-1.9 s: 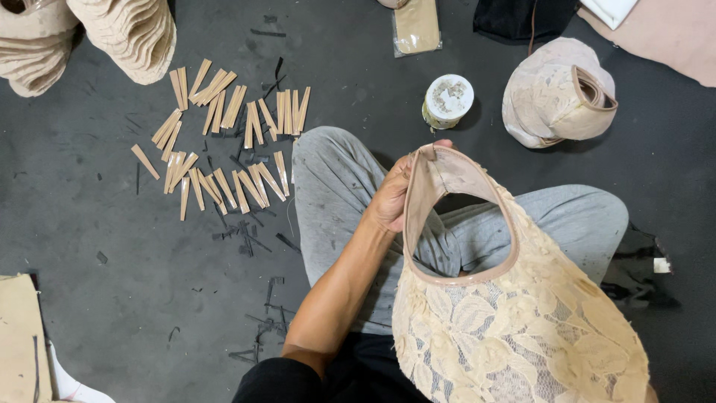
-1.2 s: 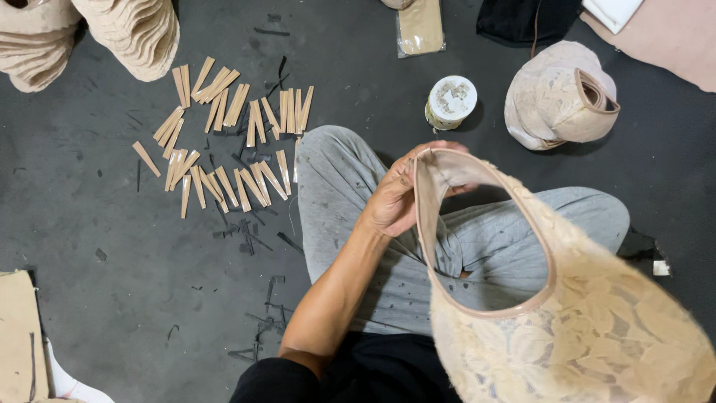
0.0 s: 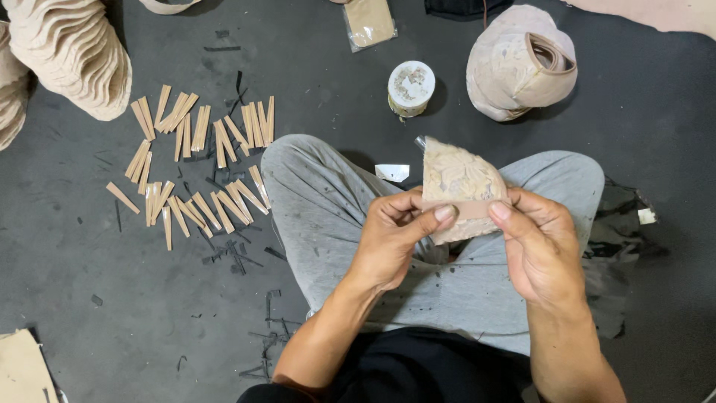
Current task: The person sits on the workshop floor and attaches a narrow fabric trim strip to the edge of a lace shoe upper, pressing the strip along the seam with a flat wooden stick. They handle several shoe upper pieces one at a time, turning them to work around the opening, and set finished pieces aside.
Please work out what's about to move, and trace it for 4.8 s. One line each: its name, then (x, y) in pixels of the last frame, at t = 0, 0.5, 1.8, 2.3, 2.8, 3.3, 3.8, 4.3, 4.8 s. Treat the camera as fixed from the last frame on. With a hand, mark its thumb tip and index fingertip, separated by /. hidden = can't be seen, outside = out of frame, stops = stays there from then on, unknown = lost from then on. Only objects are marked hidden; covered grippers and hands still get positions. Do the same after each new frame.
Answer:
beige lace shoe upper: (460, 190) (456, 189) (428, 198) (433, 182) (444, 188) (474, 197) (422, 160) (498, 154) (511, 105)
left hand: (444, 213)/(452, 203) (424, 214)/(437, 211) (422, 219)/(428, 197) (420, 222)/(423, 218) (407, 227)/(427, 197) (441, 256)/(436, 197) (358, 144)/(344, 119) (432, 176)/(433, 154) (308, 164)/(291, 144)
right hand: (502, 211)/(486, 201) (496, 223)/(481, 204) (505, 191)/(469, 199) (464, 217)/(460, 210) (515, 172)/(521, 142) (519, 178)/(538, 148) (605, 165)/(591, 140) (533, 141)/(528, 137) unknown

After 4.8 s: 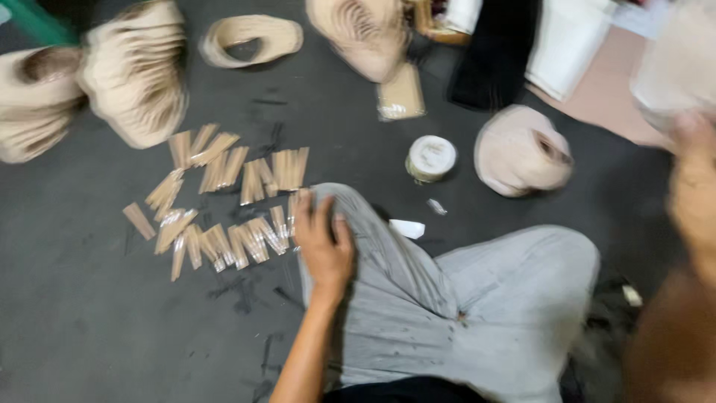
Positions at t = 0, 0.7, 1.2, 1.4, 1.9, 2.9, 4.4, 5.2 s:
beige lace shoe upper: (518, 191) (526, 152) stops
beige lace shoe upper: (253, 40) (253, 40) (253, 40) (253, 40) (253, 40) (291, 84) (382, 266) (369, 267)
narrow tan trim strip: hidden hidden hidden hidden hidden hidden (254, 218) (422, 270)
left hand: (339, 217)/(328, 198) (337, 219)/(330, 200) (345, 212)/(332, 189) (351, 186)/(340, 174) (336, 127)/(332, 123) (263, 86)/(268, 87) (263, 228)/(259, 231) (364, 337)/(344, 303)

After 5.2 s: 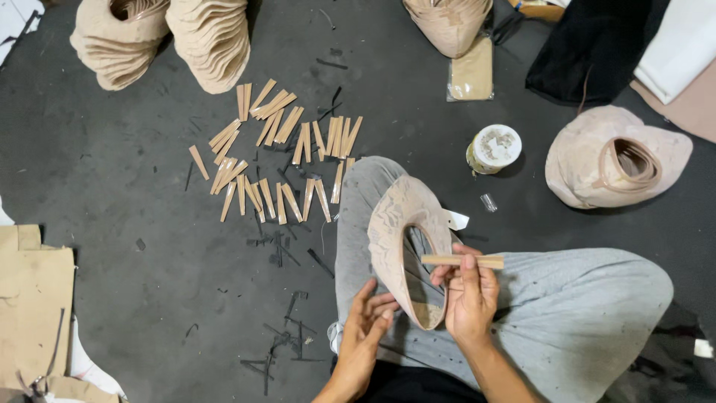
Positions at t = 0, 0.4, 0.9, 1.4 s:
beige lace shoe upper: (407, 246) (448, 254) (486, 225) (490, 238)
narrow tan trim strip: (462, 261) (530, 257) (613, 283) (603, 285)
left hand: (390, 313)/(376, 276) (460, 302)/(464, 284) (486, 249)/(490, 219) (497, 267)/(489, 220)
right hand: (469, 261)/(455, 248) (533, 258)/(525, 246) (603, 280)/(602, 263) (584, 278)/(588, 266)

